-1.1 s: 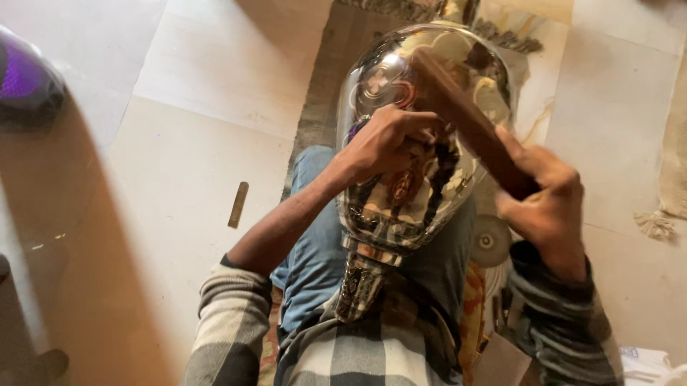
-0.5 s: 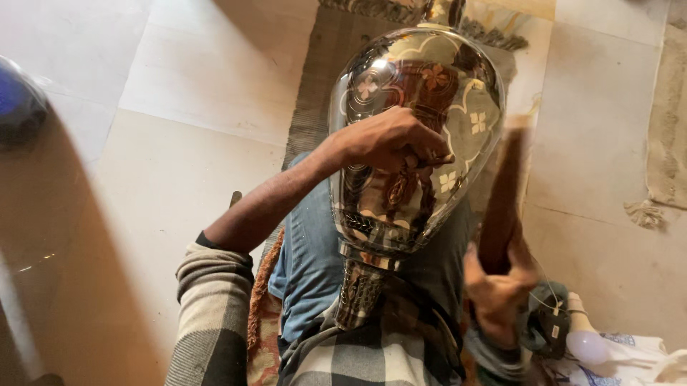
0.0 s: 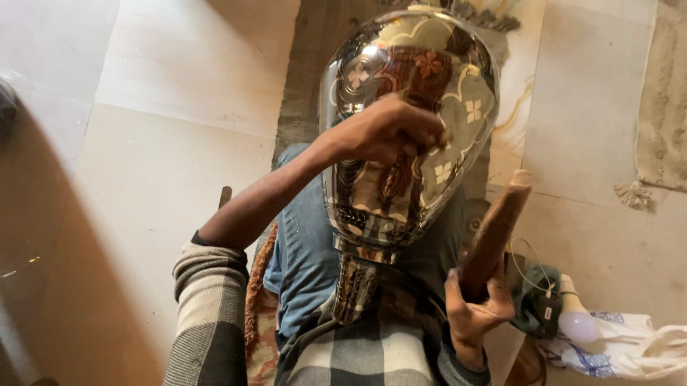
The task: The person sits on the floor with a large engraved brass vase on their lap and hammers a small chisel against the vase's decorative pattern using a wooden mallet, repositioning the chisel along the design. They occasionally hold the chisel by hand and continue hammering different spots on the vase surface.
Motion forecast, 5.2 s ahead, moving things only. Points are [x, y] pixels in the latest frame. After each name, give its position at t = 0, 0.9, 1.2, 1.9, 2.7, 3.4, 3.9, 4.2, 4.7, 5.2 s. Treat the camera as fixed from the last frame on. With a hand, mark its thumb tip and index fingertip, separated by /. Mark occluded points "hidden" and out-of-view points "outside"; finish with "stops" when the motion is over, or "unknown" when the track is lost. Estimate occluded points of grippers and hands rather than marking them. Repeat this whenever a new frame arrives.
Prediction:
wooden stick mallet: [494, 238] [524, 149] [453, 126] [433, 108] [446, 98] [460, 125] [498, 151] [530, 202] [493, 253] [504, 215]
small metal chisel: [438, 145] [418, 136] [402, 125] [396, 117] [400, 121] [415, 135] [428, 147] [433, 170] [438, 189] [421, 165]
left hand: [401, 149]/[442, 143] [393, 140]/[420, 130] [382, 146]/[403, 116] [372, 137]/[394, 109] [376, 146]/[402, 112] [383, 148]/[413, 130] [392, 146]/[428, 144] [411, 162]/[430, 167] [407, 172]/[441, 181] [397, 161]/[424, 162]
right hand: [456, 273]/[482, 248] [496, 213]/[518, 176] [493, 176]/[496, 120] [453, 176]/[456, 127] [485, 150]/[480, 93] [481, 189]/[495, 131] [481, 219]/[498, 179] [474, 247]/[501, 225] [446, 279]/[470, 260] [475, 250]/[500, 231]

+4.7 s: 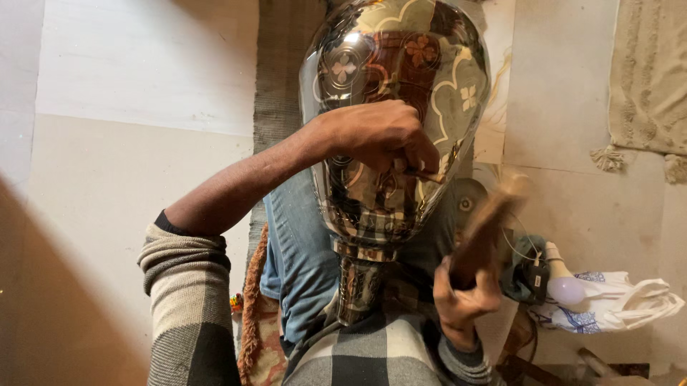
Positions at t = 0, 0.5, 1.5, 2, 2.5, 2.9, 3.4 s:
wooden stick mallet: [486, 233] [495, 195] [397, 97] [445, 124] [503, 107] [453, 137] [498, 187]
small metal chisel: [429, 176] [411, 153] [361, 125] [390, 122] [399, 140] [408, 147] [422, 156]
left hand: [397, 161]/[433, 168] [385, 151]/[414, 150] [347, 139]/[359, 119] [372, 144]/[389, 120] [376, 148]/[401, 129] [382, 153]/[409, 145] [380, 161]/[417, 150]
right hand: [442, 262]/[465, 242] [469, 233]/[493, 211] [478, 148]/[442, 99] [435, 194]/[445, 158] [476, 176]/[494, 135] [476, 195]/[492, 153] [464, 246]/[485, 211]

